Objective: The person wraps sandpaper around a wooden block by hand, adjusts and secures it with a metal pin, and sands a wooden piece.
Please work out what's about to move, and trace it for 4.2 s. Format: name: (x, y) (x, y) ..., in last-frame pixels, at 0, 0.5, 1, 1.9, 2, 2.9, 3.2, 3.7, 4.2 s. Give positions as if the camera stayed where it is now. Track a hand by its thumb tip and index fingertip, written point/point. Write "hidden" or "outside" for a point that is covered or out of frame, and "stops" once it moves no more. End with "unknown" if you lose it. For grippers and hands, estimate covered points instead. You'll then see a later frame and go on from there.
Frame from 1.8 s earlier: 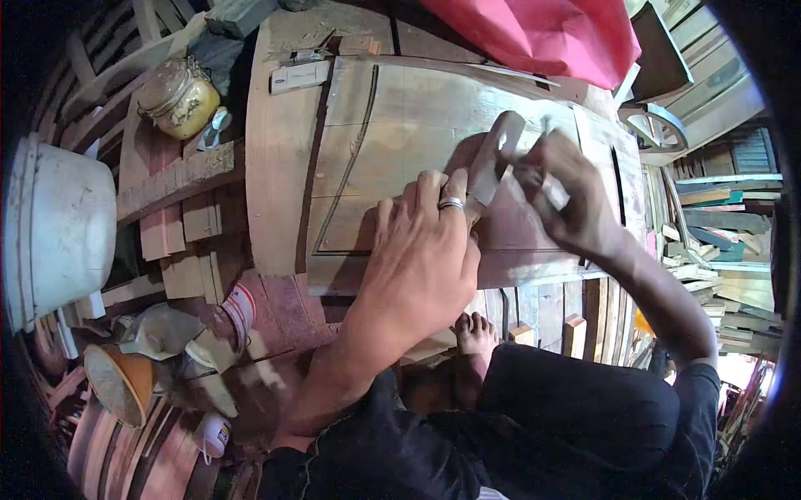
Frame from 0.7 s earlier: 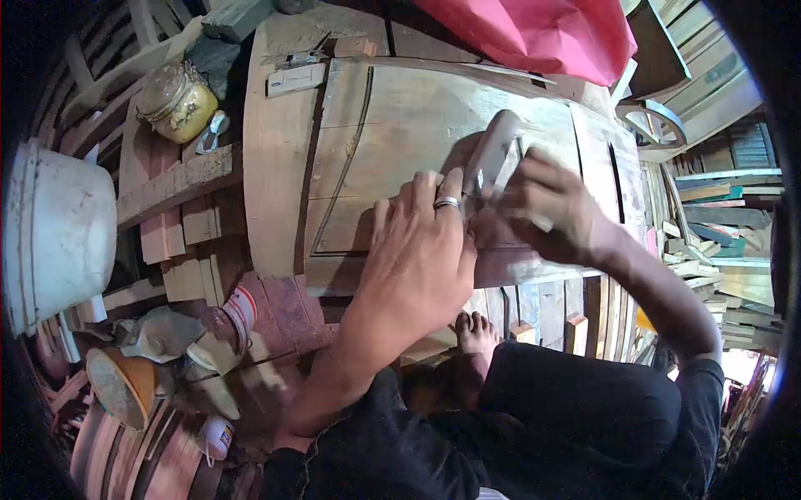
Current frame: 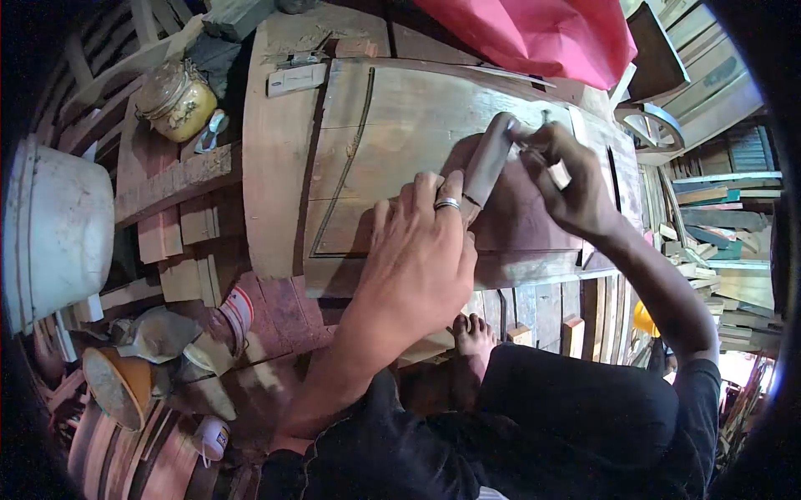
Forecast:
bent metal pin: (528, 144) (496, 201) (528, 141) (531, 134) (505, 182) (521, 157) (524, 153) (525, 146) (495, 200)
left hand: (465, 238)/(451, 183) (467, 236)/(450, 183) (463, 236)/(446, 187) (464, 239)/(448, 179) (465, 238)/(449, 182) (466, 238)/(444, 207) (466, 238)/(446, 190) (464, 240)/(446, 187) (465, 237)/(448, 181)
right hand: (527, 163)/(516, 138) (511, 220)/(496, 208) (527, 161)/(522, 142) (534, 154)/(514, 131) (520, 203)/(495, 179) (531, 173)/(505, 156) (523, 179)/(500, 147) (528, 180)/(507, 146) (514, 222)/(488, 209)

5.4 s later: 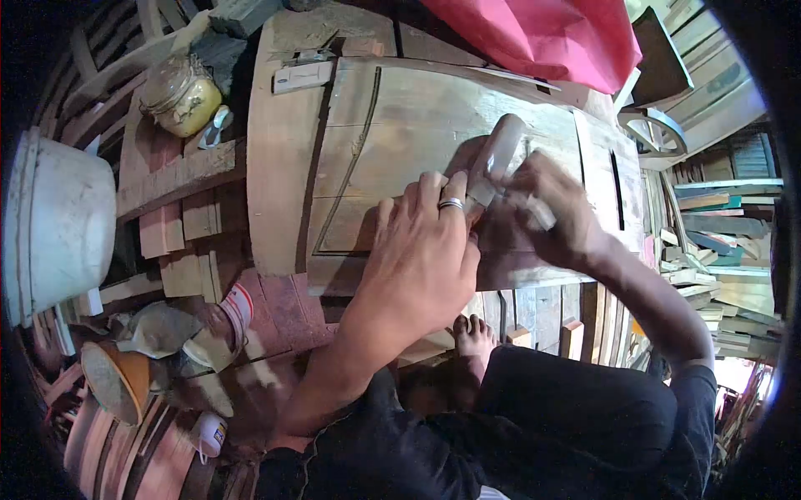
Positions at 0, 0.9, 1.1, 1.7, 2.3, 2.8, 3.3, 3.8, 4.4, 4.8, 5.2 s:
bent metal pin: (508, 185) (525, 165) (534, 139) (539, 132) (527, 181) (530, 160) (537, 154) (518, 181) (579, 132) (539, 153) (541, 152)
right hand: (521, 199)/(504, 180) (529, 192)/(506, 161) (539, 166)/(518, 130) (544, 156)/(542, 143) (547, 187)/(541, 179) (536, 176)/(532, 155) (543, 170)/(534, 152) (534, 180)/(522, 165) (596, 138)/(581, 115) (544, 140)/(536, 138) (543, 146)/(546, 147)

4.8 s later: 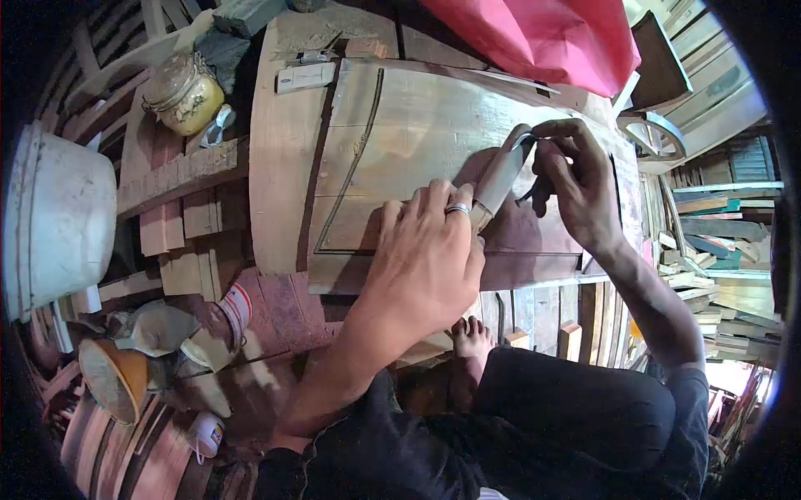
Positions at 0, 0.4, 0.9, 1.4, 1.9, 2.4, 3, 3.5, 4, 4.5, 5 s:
bent metal pin: (538, 155) (540, 154) (548, 158) (526, 200) (563, 129) (541, 125) (539, 128) (530, 128) (532, 128) (517, 165) (524, 152)
left hand: (475, 242)/(456, 190) (475, 243)/(458, 191) (476, 242)/(458, 192) (475, 242)/(455, 194) (472, 243)/(454, 192) (472, 246)/(453, 194) (474, 246)/(454, 194) (472, 246)/(453, 200) (475, 243)/(454, 200) (473, 246)/(453, 211) (475, 244)/(456, 200)
right hand: (544, 142)/(536, 140) (543, 148)/(546, 149) (547, 147)/(548, 144) (530, 188)/(532, 189) (560, 115)/(556, 109) (545, 126)/(530, 106) (538, 121)/(535, 123) (522, 133)/(529, 137) (523, 118)/(544, 134) (511, 153)/(525, 161) (522, 157)/(526, 158)

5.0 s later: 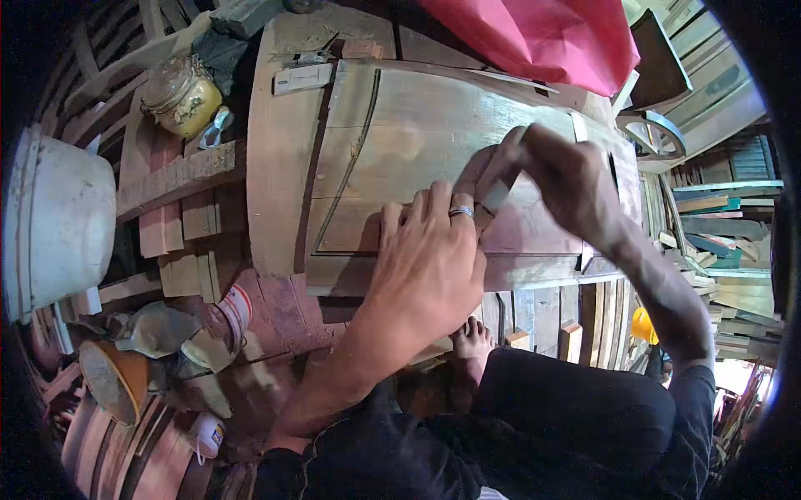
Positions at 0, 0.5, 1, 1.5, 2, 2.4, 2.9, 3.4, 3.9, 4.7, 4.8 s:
bent metal pin: (522, 152) (532, 126) (508, 176) (521, 146) (531, 123) (524, 144) (516, 163) (504, 177) (530, 121) (505, 172) (527, 125)
right hand: (520, 157)/(525, 158) (524, 127)/(524, 130) (505, 172)/(505, 175) (520, 149)/(512, 145) (522, 132)/(525, 135) (521, 145)/(520, 147) (512, 159)/(507, 159) (499, 168)/(501, 175) (523, 129)/(523, 132) (506, 168)/(512, 168) (524, 127)/(524, 131)

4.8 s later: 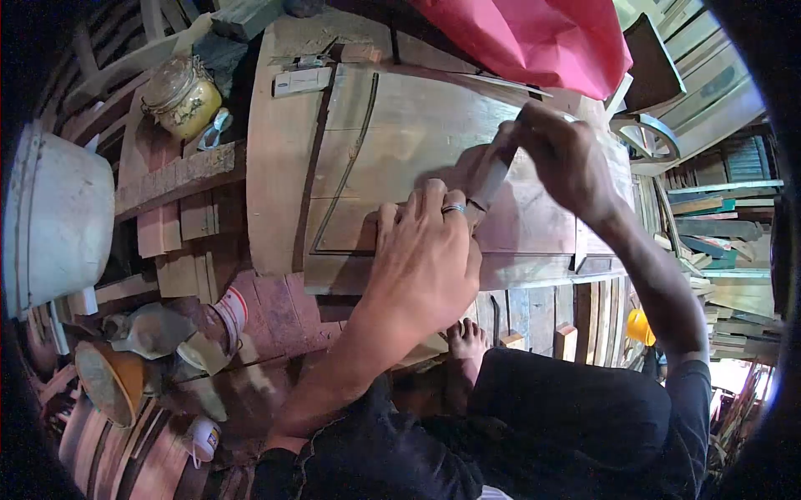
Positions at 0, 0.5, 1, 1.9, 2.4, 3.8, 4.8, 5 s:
bent metal pin: (519, 127) (498, 172) (513, 135) (520, 123) (511, 138) (515, 123) (516, 141) (525, 123)
left hand: (470, 242)/(446, 209) (465, 243)/(445, 214) (468, 243)/(447, 211) (471, 247)/(455, 213) (470, 241)/(477, 164) (467, 244)/(466, 178) stops
right hand: (516, 130)/(516, 133) (499, 166)/(499, 171) (507, 138)/(511, 141) (503, 113)/(521, 135) (500, 139)/(512, 153) (513, 122)/(514, 127) (513, 139)/(518, 146) (523, 131)/(516, 133)

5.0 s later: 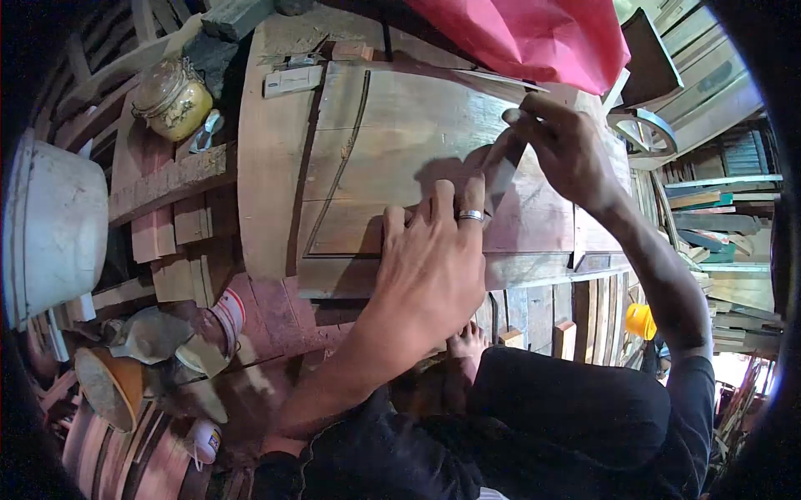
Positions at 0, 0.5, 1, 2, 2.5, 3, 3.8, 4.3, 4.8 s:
bent metal pin: (522, 120) (509, 158) (507, 161) (561, 103) (525, 153) (508, 167) (527, 131) (526, 139) (504, 178)
left hand: (467, 244)/(467, 177) (468, 248)/(459, 202) (464, 248)/(457, 204) (471, 247)/(464, 188) (472, 244)/(464, 190) (469, 252)/(458, 207) (470, 248)/(459, 202) (471, 246)/(460, 215) (470, 245)/(457, 216)
right hand: (520, 128)/(514, 130) (508, 156)/(510, 159) (505, 159)/(499, 166) (559, 78)/(563, 99) (509, 149)/(509, 164) (504, 168)/(509, 174) (519, 132)/(522, 147) (511, 140)/(528, 153) (504, 175)/(500, 178)

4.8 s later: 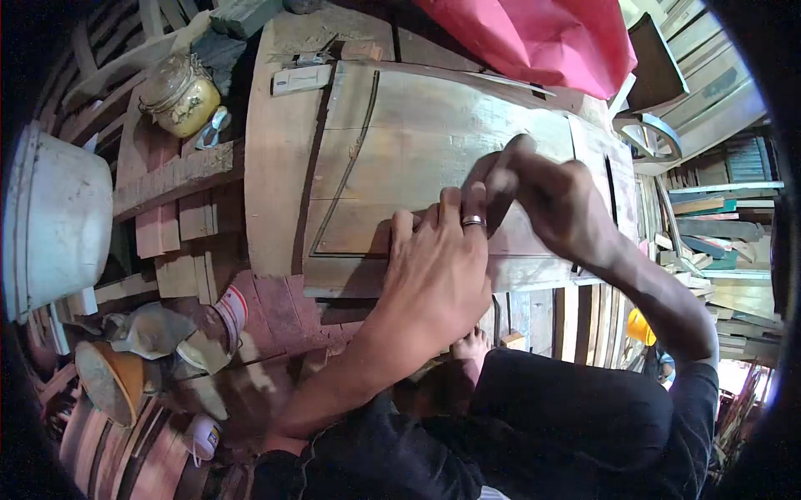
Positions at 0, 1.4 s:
bent metal pin: (511, 181) (515, 152)
right hand: (511, 178)/(507, 181) (512, 153)/(515, 157)

